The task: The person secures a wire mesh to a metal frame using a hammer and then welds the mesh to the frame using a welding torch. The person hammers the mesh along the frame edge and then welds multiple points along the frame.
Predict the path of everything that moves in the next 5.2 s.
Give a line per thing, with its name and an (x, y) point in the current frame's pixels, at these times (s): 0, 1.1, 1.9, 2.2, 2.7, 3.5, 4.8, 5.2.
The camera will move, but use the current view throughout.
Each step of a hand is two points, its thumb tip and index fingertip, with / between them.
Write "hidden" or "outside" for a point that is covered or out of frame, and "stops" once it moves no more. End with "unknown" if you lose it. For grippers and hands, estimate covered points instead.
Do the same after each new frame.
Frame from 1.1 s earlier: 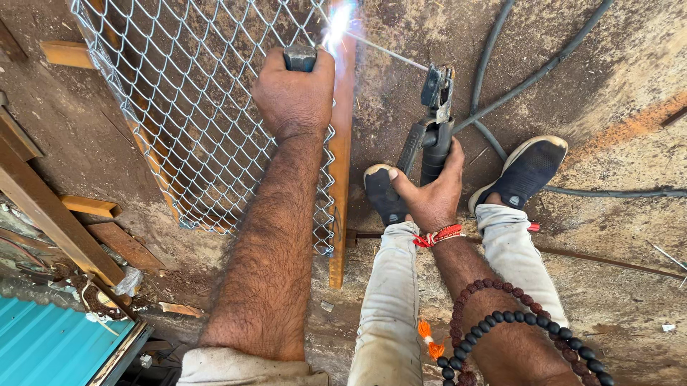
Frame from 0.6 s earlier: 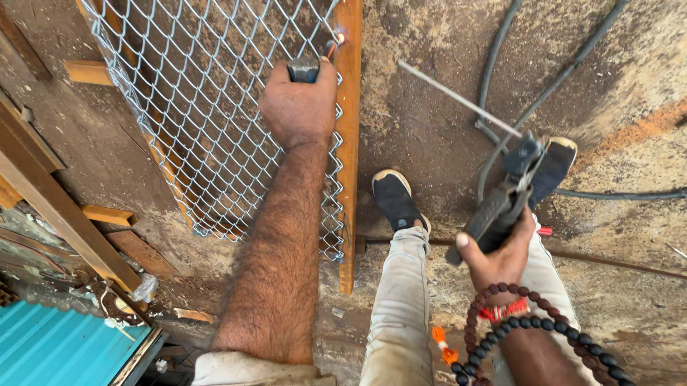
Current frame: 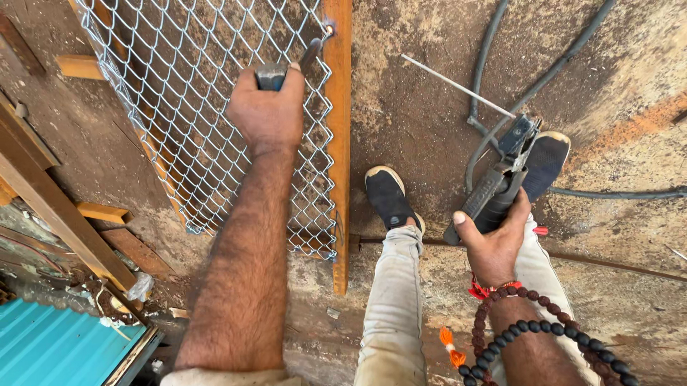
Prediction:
metal hammer: (273, 77) (270, 106) (276, 90) (281, 93) (276, 93) (281, 96) (296, 109) (295, 102)
black welding electrode holder with rod: (500, 180) (478, 164) (438, 136) (430, 140) (431, 143) (430, 141) (453, 239) (472, 229)
left hand: (294, 69)/(279, 69) (288, 102)/(275, 112) (293, 86)/(285, 93) (297, 85)/(286, 92) (293, 86)/(283, 94) (299, 88)/(284, 98) (311, 89)/(288, 97) (309, 97)/(293, 105)
right hand: (458, 210)/(511, 177) (440, 203)/(496, 166) (401, 187)/(455, 143) (397, 185)/(452, 141) (396, 188)/(446, 145) (396, 188)/(447, 145) (423, 270)/(463, 232) (436, 264)/(479, 231)

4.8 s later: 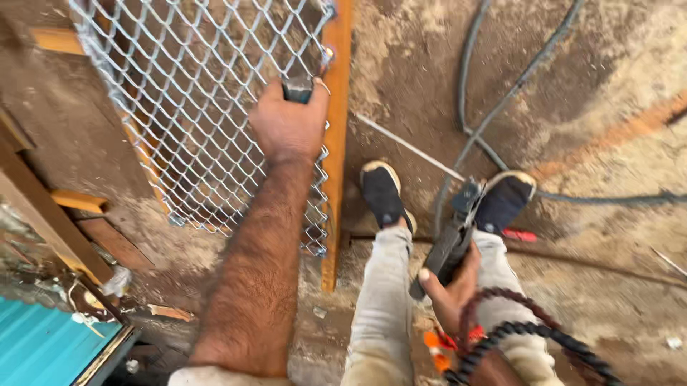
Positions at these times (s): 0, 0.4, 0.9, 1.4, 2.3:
metal hammer: (299, 88) (298, 81) (295, 121) (280, 130) (304, 129)
black welding electrode holder with rod: (454, 234) (474, 224) (472, 224) (465, 214) (444, 191)
left hand: (317, 67)/(291, 75) (313, 76)/(296, 84) (312, 119)/(299, 124) (296, 126)/(283, 131) (317, 126)/(302, 130)
right hand: (423, 264)/(464, 227) (436, 258)/(480, 227) (438, 258)/(481, 227) (430, 250)/(478, 217) (409, 225)/(458, 191)

